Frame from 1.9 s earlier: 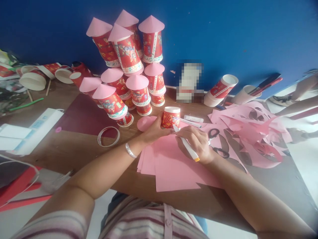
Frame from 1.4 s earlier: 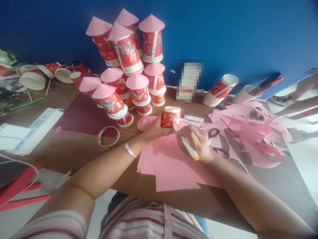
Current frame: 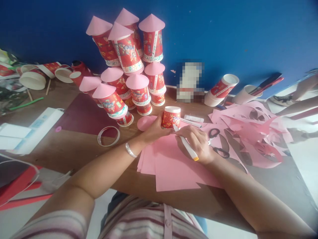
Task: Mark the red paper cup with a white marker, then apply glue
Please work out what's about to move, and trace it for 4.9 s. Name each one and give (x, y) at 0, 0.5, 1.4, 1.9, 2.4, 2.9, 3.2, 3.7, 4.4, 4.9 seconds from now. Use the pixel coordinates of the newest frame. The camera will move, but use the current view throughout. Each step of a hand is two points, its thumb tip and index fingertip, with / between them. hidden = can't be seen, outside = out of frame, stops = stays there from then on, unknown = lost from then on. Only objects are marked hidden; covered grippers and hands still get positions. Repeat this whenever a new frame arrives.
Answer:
white marker with yellow end: (186, 143) (186, 143) (188, 143) (187, 143) (193, 132) (192, 125) stops
left hand: (179, 129)/(173, 122) (180, 129)/(174, 122) (179, 129)/(175, 120) (179, 129)/(175, 121) (177, 126)/(176, 117) (173, 124)/(177, 115) (168, 122)/(174, 111) (170, 121)/(175, 112) (169, 121)/(176, 115) (175, 125)/(179, 120)
right hand: (179, 135)/(176, 135) (179, 135)/(175, 135) (181, 134)/(177, 135) (180, 134)/(176, 135) (185, 128)/(182, 124) (182, 124)/(183, 119) (179, 127)/(182, 118) (178, 128)/(183, 118) stops

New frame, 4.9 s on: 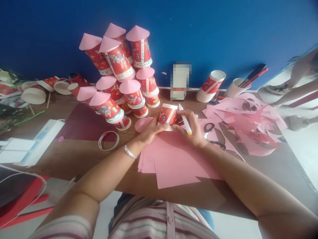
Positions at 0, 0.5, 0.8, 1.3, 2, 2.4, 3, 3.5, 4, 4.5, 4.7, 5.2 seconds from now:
white marker with yellow end: (185, 120) (192, 118) (188, 133) (185, 137) (182, 137) stops
right hand: (171, 128)/(177, 115) (184, 116)/(182, 112) (177, 130)/(172, 125) (175, 132)/(173, 130) (174, 131)/(172, 129) stops

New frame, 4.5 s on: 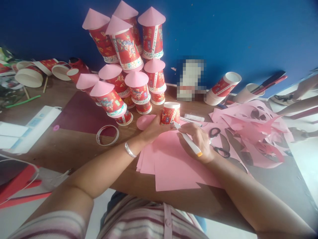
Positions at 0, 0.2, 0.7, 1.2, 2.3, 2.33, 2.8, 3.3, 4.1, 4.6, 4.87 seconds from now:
white marker with yellow end: (188, 140) (188, 140) (188, 140) (189, 141) (189, 142) (189, 141) (190, 126) (190, 125) (191, 127) stops
left hand: (178, 126)/(175, 119) (179, 126)/(174, 120) (177, 125)/(173, 119) (178, 124)/(173, 116) (177, 124)/(173, 117) (176, 124)/(173, 117) (175, 123)/(176, 115) (172, 120)/(175, 113) (161, 105)/(175, 110) (169, 116)/(171, 105) (168, 116)/(173, 107)
right hand: (179, 133)/(178, 131) (179, 133)/(177, 131) (179, 134)/(176, 132) (180, 133)/(178, 133) (180, 133)/(176, 131) (180, 133)/(176, 131) (181, 126)/(179, 119) (176, 129)/(180, 118) (181, 125)/(180, 126) stops

